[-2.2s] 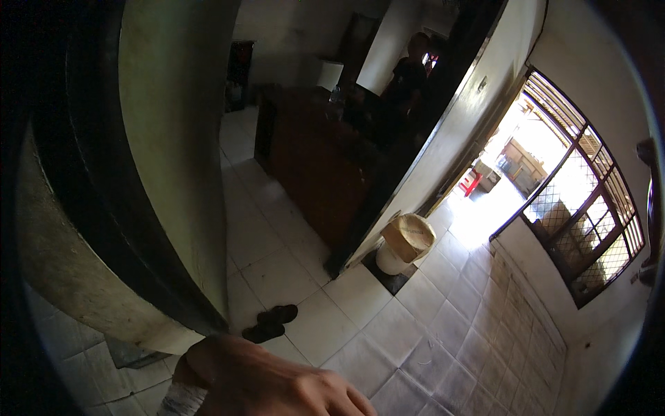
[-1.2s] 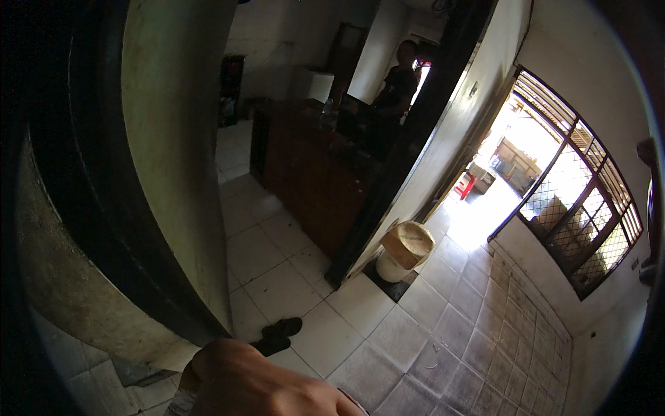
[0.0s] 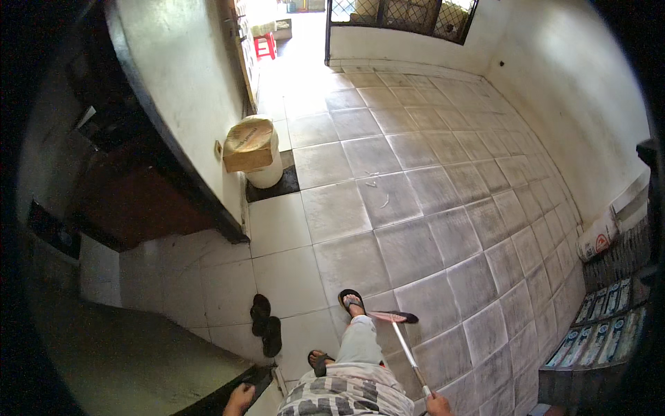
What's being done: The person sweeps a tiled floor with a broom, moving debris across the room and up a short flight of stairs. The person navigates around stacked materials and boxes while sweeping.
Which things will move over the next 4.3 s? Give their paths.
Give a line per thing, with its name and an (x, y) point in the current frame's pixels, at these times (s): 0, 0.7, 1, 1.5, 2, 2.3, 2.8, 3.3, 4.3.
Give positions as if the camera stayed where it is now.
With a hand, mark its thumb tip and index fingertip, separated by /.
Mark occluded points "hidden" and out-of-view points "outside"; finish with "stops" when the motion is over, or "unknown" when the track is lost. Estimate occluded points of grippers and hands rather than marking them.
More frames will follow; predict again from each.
broom with red head and black bristles: (405, 348) (372, 174) (317, 215) (345, 205) (264, 243) (205, 283) (225, 258) (280, 225) hidden
left hand: (253, 387)/(247, 389) (270, 342)/(271, 348) (284, 374)/(288, 378) (329, 400)/(333, 403) (331, 386)/(337, 388) (293, 399)/(302, 399) (277, 399)/(282, 398) (263, 377)/(266, 378) (247, 361)/(254, 361)
right hand: (429, 394)/(433, 391) (406, 213)/(407, 208) (393, 219)/(386, 215) (401, 197)/(395, 194) (331, 217)/(324, 215) (237, 256)/(235, 257) (271, 251)/(265, 250) (331, 219)/(325, 218) (298, 222)/(295, 224)

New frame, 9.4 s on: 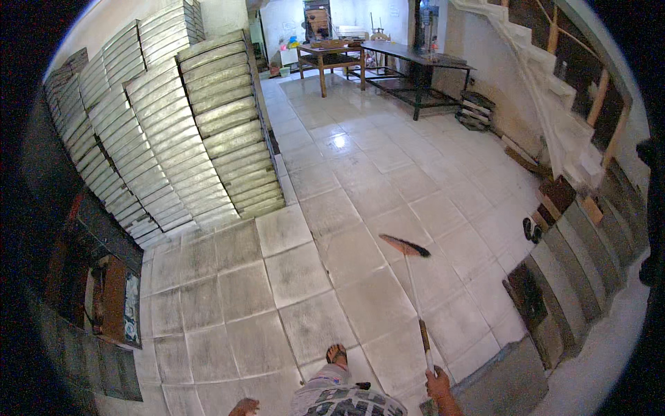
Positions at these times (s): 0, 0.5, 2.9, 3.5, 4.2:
broom with red head and black bristles: (416, 301) (398, 237) (295, 120) (308, 143) (308, 137)
left hand: (255, 397)/(255, 398) (256, 273)/(255, 277) unknown
right hand: (428, 371)/(432, 368) (416, 286)/(419, 284) (306, 131)/(307, 129) (338, 132)/(337, 135) (337, 128)/(342, 133)

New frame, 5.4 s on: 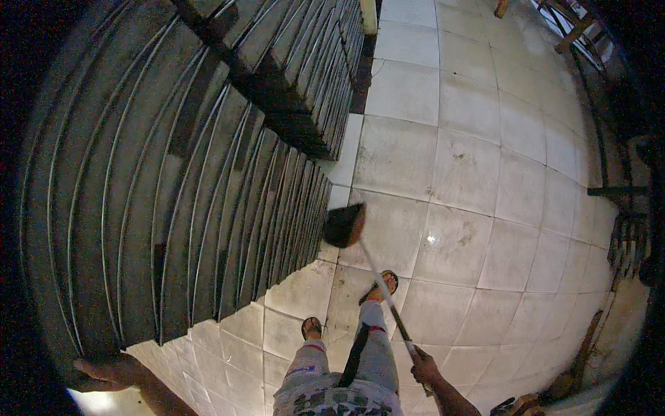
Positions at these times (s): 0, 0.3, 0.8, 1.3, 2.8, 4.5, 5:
broom with red head and black bristles: (382, 286) (397, 236) (377, 345) (398, 262) (334, 349) (328, 343) (287, 394)
left hand: (90, 357)/(74, 354) (81, 342)/(64, 339) unknown
right hand: (409, 351)/(412, 345) (403, 315)/(407, 305) (388, 414)/(390, 409) (398, 328)/(407, 316) (329, 406)/(338, 400) (305, 382)/(315, 375) outside

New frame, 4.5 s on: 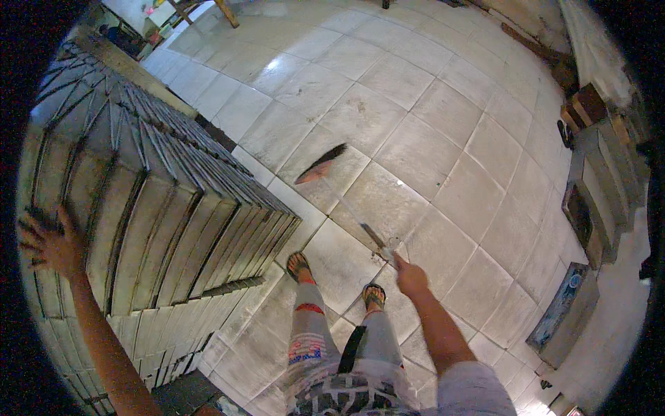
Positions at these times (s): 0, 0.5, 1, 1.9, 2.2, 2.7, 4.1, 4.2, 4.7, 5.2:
broom with red head and black bristles: (351, 211) (431, 324) (393, 252) (422, 195) (319, 97) (451, 205) (415, 163) (393, 112) (458, 176) (394, 104)
right hand: (400, 270)/(395, 254) (456, 389)/(462, 378) (421, 347)/(430, 341) (466, 260)/(465, 247) (354, 139)/(348, 128) (479, 278)/(485, 265) (438, 250)/(443, 237) (422, 182)/(421, 167) (476, 227)/(481, 211) (459, 129)/(460, 121)

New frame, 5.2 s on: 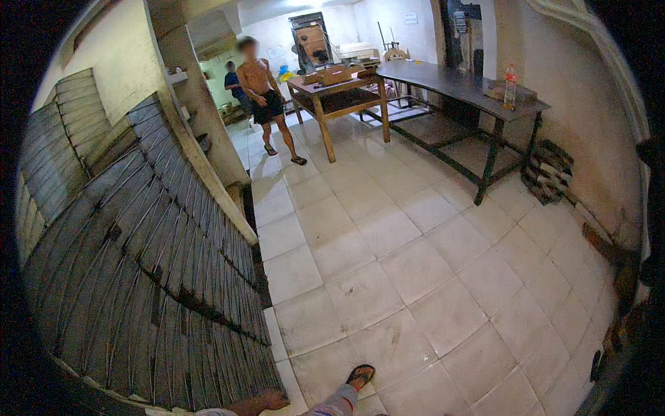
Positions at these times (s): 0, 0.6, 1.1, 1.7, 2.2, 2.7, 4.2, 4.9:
broom with red head and black bristles: (406, 379) (375, 283) (476, 370) outside (504, 301) outside (601, 327) (601, 363)
left hand: (290, 400)/(285, 396) (288, 339)/(287, 336) (309, 329)/(308, 328) (350, 370)/(350, 365) (382, 313)/(382, 316) (447, 276)/(440, 282) (516, 226)/(513, 229) (575, 254)/(570, 256)
right hand: outside (404, 311)/(402, 309) outside outside (502, 352)/(506, 343) outside (606, 353)/(604, 356) (598, 388)/(596, 390)

